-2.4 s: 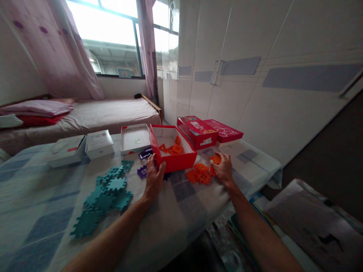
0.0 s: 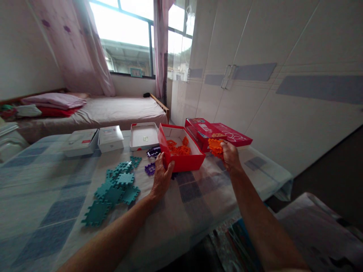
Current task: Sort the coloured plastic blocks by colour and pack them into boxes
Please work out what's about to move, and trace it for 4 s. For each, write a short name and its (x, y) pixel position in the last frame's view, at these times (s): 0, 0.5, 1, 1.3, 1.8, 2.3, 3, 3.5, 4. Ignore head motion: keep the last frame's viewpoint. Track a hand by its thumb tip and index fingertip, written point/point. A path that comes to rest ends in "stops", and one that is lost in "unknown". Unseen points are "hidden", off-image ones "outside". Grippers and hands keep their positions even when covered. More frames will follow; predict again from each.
red cardboard box: (180, 150) (178, 148) (199, 141) (262, 158) (285, 175) (274, 165) (262, 157) (257, 161) (257, 161)
bunch of orange blocks: (216, 147) (178, 148) hidden hidden hidden hidden hidden hidden hidden
left hand: (171, 161)/(166, 153) (170, 160)/(165, 152) (159, 158)/(163, 154) (162, 158)/(165, 155) (162, 158)/(163, 154) (162, 158)/(164, 155) (161, 159)/(164, 156) (163, 158)/(167, 156) (156, 157)/(156, 152)
right hand: (220, 142)/(217, 140) (185, 159)/(185, 151) (197, 170)/(207, 162) (273, 192)/(285, 188) (291, 198)/(300, 198) (282, 183)/(288, 185) (273, 172)/(276, 164) (235, 175)/(235, 165) (161, 152)/(160, 142)

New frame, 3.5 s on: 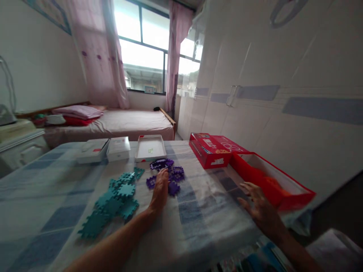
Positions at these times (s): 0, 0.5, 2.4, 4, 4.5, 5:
white, teal and red box lid: (151, 147) (151, 147) (273, 165) (271, 169) (268, 171) (266, 172)
left hand: (165, 172)/(169, 169) (158, 170)/(159, 165) (158, 170)/(160, 167) (175, 179)/(177, 178) (174, 180)/(178, 179) (170, 162)/(170, 155)
right hand: (239, 196)/(240, 184) (163, 165)/(164, 155) (297, 180)/(297, 187) (295, 186)/(294, 189) unknown

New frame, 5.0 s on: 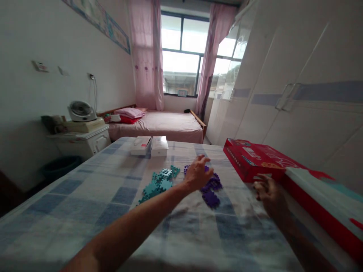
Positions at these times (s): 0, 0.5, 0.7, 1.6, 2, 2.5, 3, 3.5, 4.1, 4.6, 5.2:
small white box base: (159, 150) (159, 150) (163, 144) (230, 173) (241, 184) (242, 188) (243, 191) stops
small white printed lid: (159, 143) (159, 143) (160, 140) (219, 165) (232, 177) (209, 155) (179, 155) (182, 154) (185, 156) stops
bunch of purple blocks: (194, 170) (194, 170) (194, 170) (194, 170) (194, 170) (194, 170) (194, 170) (194, 170) (191, 173) (193, 179) (209, 171)
left hand: (208, 168)/(208, 160) (171, 148)/(158, 142) (169, 149)/(158, 143) (215, 181)/(211, 162) (234, 200)/(225, 178) (206, 172)/(202, 161) (170, 155)/(177, 154) (174, 159)/(179, 158) (177, 159)/(184, 160) stops
right hand: (255, 183)/(257, 177) (234, 182)/(233, 178) (233, 183)/(231, 179) (232, 173)/(226, 170) (241, 176)/(234, 171) unknown

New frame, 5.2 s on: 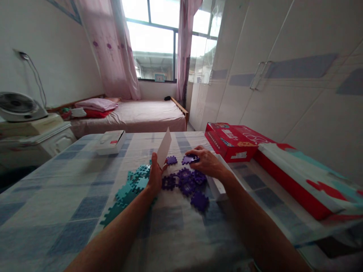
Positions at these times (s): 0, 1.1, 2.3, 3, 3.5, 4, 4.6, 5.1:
bunch of purple blocks: (189, 160) (222, 182) (222, 182) (222, 182) (222, 182) (222, 182) hidden hidden
bunch of purple blocks: (198, 176) (198, 176) (195, 172) (212, 155) (217, 169) (217, 169) hidden hidden
bunch of purple blocks: (185, 182) (185, 182) (185, 182) (185, 182) (185, 182) (181, 179) (187, 178) (171, 173)
right hand: (192, 164)/(186, 155) (203, 172)/(201, 161) (197, 180)/(195, 171) (215, 151)/(211, 148) (221, 155)/(217, 150) (177, 181)/(180, 169) (187, 166)/(185, 160) (175, 170)/(173, 165)

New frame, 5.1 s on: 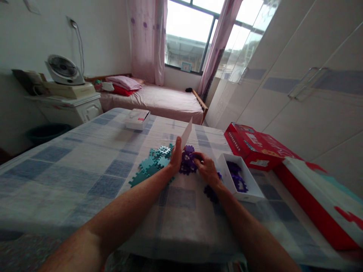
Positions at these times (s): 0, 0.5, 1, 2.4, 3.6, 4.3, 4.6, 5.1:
bunch of purple blocks: (189, 160) (190, 161) (189, 168) (185, 176) (237, 168) hidden hidden hidden
pair of purple blocks: (212, 192) (212, 192) (212, 192) (212, 192) (212, 192) (213, 174) (210, 172) (240, 164)
right hand: (194, 158)/(192, 153) (192, 161)/(193, 152) (187, 171)/(185, 161) (188, 182)/(184, 173) (225, 192)/(215, 183) (215, 178)/(215, 169) (210, 178)/(210, 170) (241, 163)/(246, 159)

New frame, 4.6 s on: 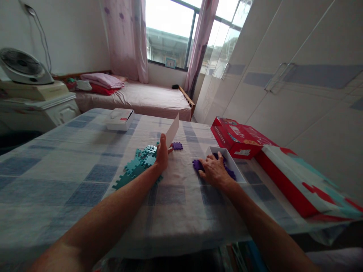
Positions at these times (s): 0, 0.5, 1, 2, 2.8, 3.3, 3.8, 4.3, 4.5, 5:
small white box base: (228, 164) (228, 164) (228, 164) (228, 164) (228, 164) (229, 175) (245, 179) (261, 183) (263, 183) (272, 184)
small white printed lid: (172, 131) (172, 132) (167, 130) (176, 128) (239, 162) (224, 166) (242, 169) (259, 173) (261, 172) (266, 172)
pair of purple blocks: (199, 166) (225, 155) (224, 164) hidden hidden hidden hidden hidden hidden hidden
left hand: (162, 135)/(168, 136) (162, 135)/(168, 135) (157, 136)/(164, 135) (168, 136)/(171, 137) (245, 202)/(238, 167) (226, 172)/(215, 162) (227, 176)/(227, 171) (227, 175)/(227, 180) (227, 175)/(226, 180) (229, 176)/(228, 182)
right hand: (199, 172)/(198, 164) (225, 155)/(230, 151) (179, 149)/(182, 141) (232, 157)/(236, 152) (248, 171)/(252, 162) (237, 166)/(234, 158) unknown

